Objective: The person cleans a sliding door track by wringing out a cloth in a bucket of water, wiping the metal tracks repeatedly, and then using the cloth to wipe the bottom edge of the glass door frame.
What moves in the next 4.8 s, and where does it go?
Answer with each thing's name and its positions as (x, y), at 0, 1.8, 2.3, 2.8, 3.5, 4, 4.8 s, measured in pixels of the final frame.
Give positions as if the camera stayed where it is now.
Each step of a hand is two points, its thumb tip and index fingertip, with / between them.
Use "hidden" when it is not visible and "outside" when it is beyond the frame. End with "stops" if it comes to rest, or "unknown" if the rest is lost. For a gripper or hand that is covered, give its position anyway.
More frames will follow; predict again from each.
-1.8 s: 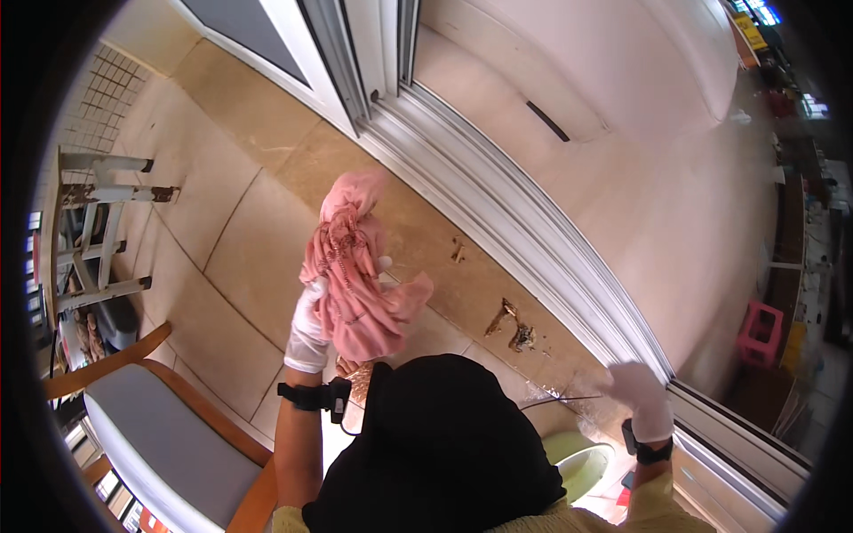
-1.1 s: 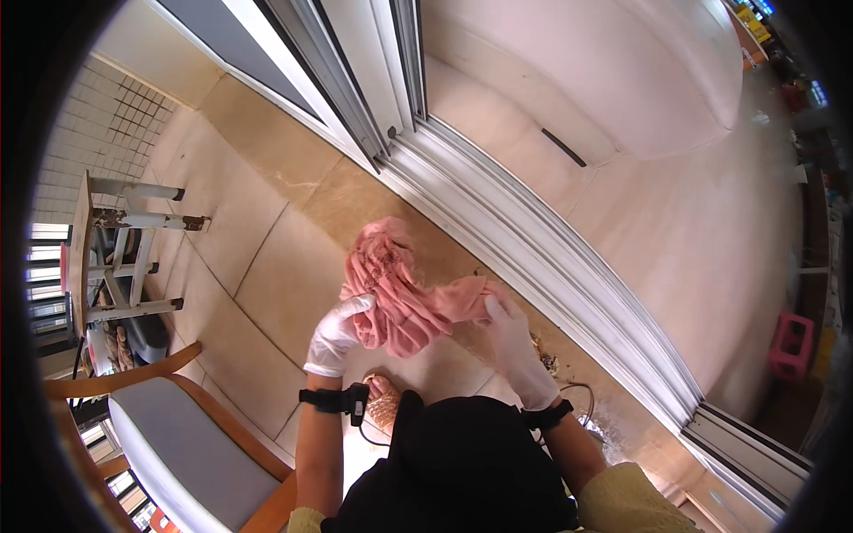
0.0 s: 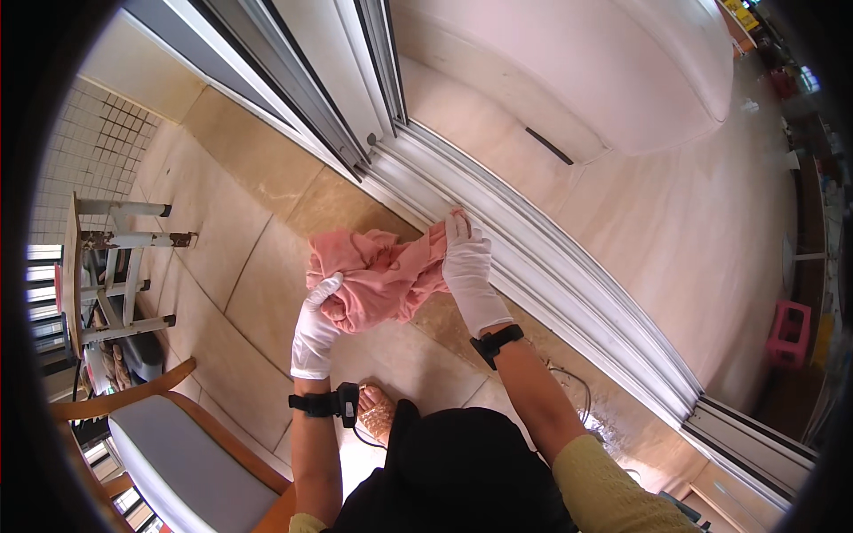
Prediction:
pink cloth: (380, 276) (354, 257) (352, 261) (322, 262) (363, 266) (439, 296) (473, 331)
left hand: (338, 274)/(349, 253) (311, 276)/(327, 261) (313, 282)/(329, 267) (267, 286)/(283, 264) (319, 284)/(334, 265) (423, 314)/(430, 298) (426, 366)/(433, 329)
right hand: (450, 243)/(453, 210) (422, 211)/(429, 184) (419, 210)/(436, 185) (418, 210)/(433, 190) (455, 231)/(468, 213) (559, 308)/(566, 295) (627, 373)/(620, 364)

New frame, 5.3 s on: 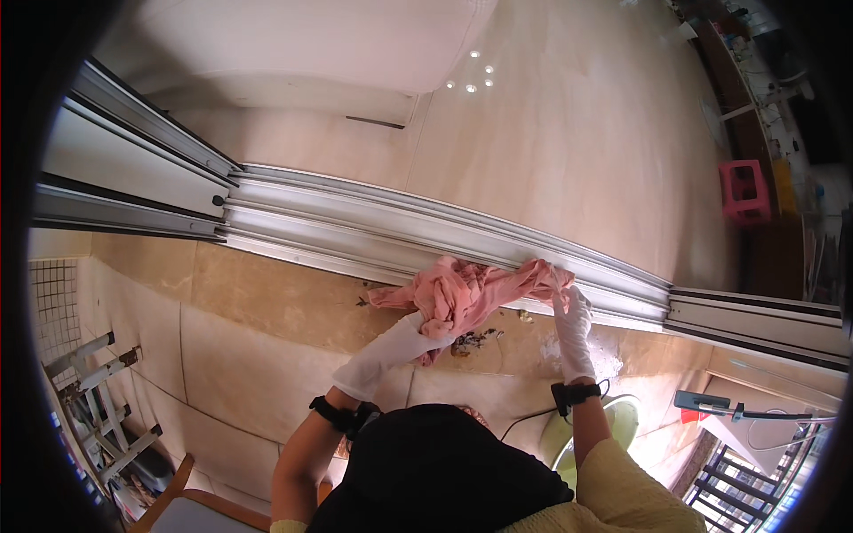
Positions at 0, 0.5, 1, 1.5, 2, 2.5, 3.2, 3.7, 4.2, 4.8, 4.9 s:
pink cloth: (460, 293) (445, 298) (390, 300) (339, 314) (228, 389) (256, 365) (247, 351) stops
white-framed sliding screen door: (127, 213) (127, 213) (127, 213) (127, 213) (127, 213) (127, 213) (62, 197) (59, 191) hidden (66, 180) (70, 183)
white-framed sliding glass door: (157, 123) (157, 123) (157, 123) (157, 123) (157, 123) (157, 123) (142, 25) hidden hidden hidden outside
left hand: (455, 331)/(449, 332) (429, 341)/(425, 330) (367, 359)/(361, 353) (337, 381)/(327, 369) (199, 434)/(183, 429) (233, 381)/(218, 377) unknown
right hand: (556, 296)/(566, 288) (507, 281)/(537, 280) (445, 269)/(468, 265) (367, 246)/(380, 231) (309, 337)/(296, 343) (299, 400)/(293, 379) unknown

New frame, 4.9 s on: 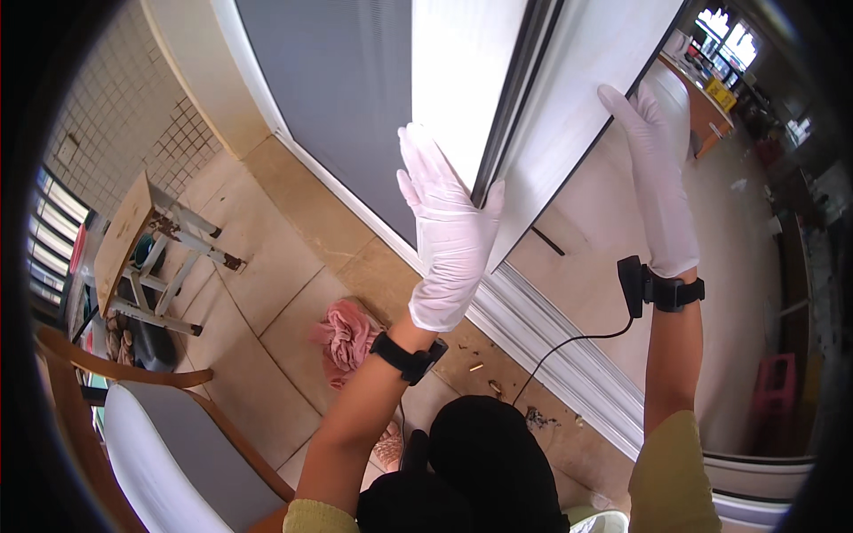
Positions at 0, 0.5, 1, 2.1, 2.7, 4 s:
white-framed sliding screen door: (353, 107) (427, 120) (496, 157) (559, 199) (548, 166) (529, 164)
white-framed sliding glass door: (586, 100) (689, 204) hidden hidden hidden hidden
left hand: (493, 183)/(421, 126) (541, 283)/(519, 209) (571, 316)/(596, 297) (643, 379)/(687, 388) (363, 136)/(352, 128) (373, 124)/(379, 129)
right hand: (607, 87)/(608, 71) (721, 204)/(717, 179) (776, 302)/(770, 287) (761, 427)/(761, 416) (708, 429)/(698, 423) (680, 416)/(670, 411)

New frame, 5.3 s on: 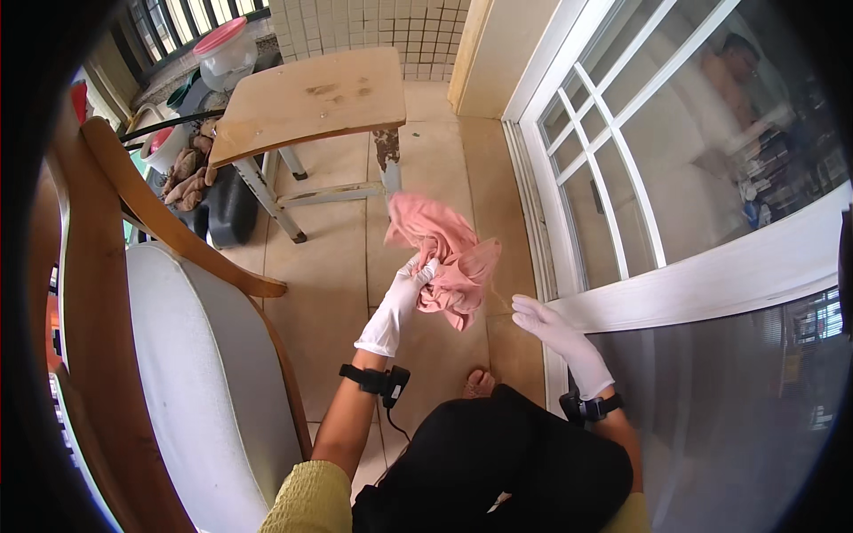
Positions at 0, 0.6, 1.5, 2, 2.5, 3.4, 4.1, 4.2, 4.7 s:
pink cloth: (446, 256) (443, 264) (405, 278) (406, 277) (406, 274) (409, 273) (394, 262) (380, 255) (380, 251)
left hand: (434, 259)/(436, 249) (390, 259)/(402, 254) (421, 318)/(407, 278) (420, 319)/(407, 281) (422, 318)/(411, 279) (420, 317)/(408, 280) (377, 307)/(382, 276) (366, 303)/(372, 272) (364, 296)/(371, 272)
right hand: (517, 315)/(514, 301) (541, 286)/(537, 279) (543, 198)/(539, 183) (550, 207)/(545, 180) (545, 213)/(553, 190) (548, 125)/(546, 102) outside unknown

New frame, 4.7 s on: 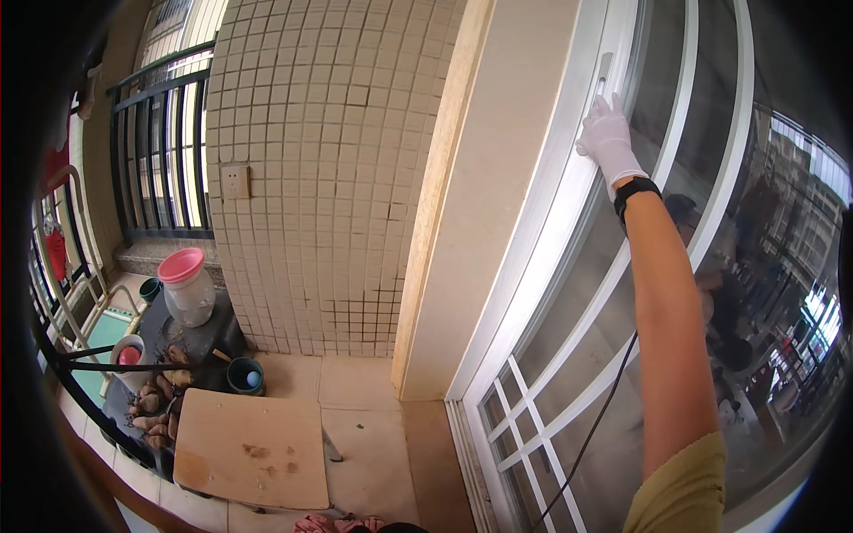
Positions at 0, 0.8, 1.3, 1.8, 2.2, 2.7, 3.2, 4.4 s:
pink cloth: (333, 525) outside outside outside outside (441, 492) (452, 427) (439, 477)
left hand: outside outside outside outside outside (445, 511)/(440, 492) (446, 448)/(428, 436) (416, 494)/(413, 486)

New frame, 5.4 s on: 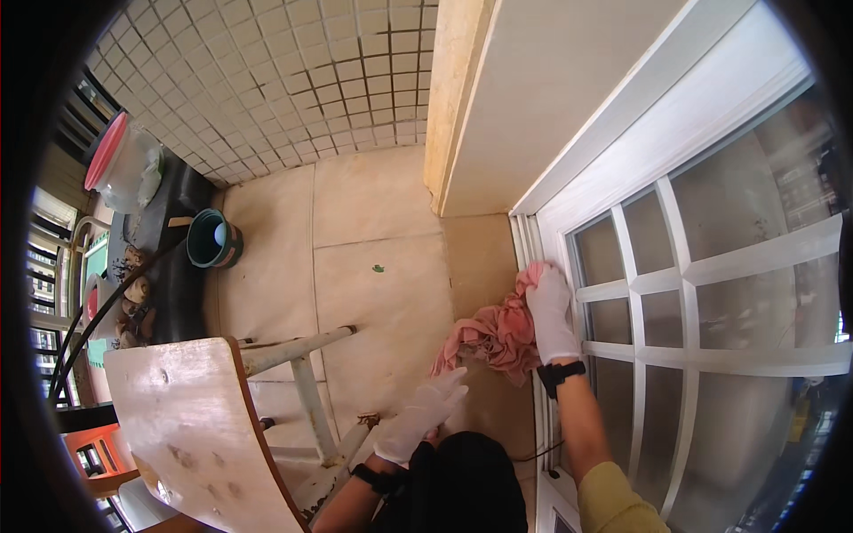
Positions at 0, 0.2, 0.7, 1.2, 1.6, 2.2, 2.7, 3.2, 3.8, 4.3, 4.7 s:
pink cloth: (496, 333) (497, 324) (497, 321) (488, 324) (491, 359) (515, 321) (492, 329) (496, 370) (505, 319) (499, 351) (502, 355)
left hand: (462, 386)/(461, 368) (453, 395)/(454, 374) (455, 391)/(452, 374) (465, 387)/(463, 370) (459, 398)/(456, 377) (472, 355)/(467, 352) (457, 360)/(459, 354) (449, 367)/(453, 359) (458, 356)/(462, 352) (481, 363)/(483, 359) (465, 372)/(470, 367)
right hand: (531, 281)/(536, 270) (517, 228)/(527, 215) (517, 234)/(527, 220) (511, 220)/(521, 219) (522, 333)/(534, 324) (561, 276)/(549, 251) (490, 233)/(508, 210) (523, 325)/(528, 318) (519, 229)/(533, 213) (538, 313)/(544, 317) (536, 259)/(543, 256)

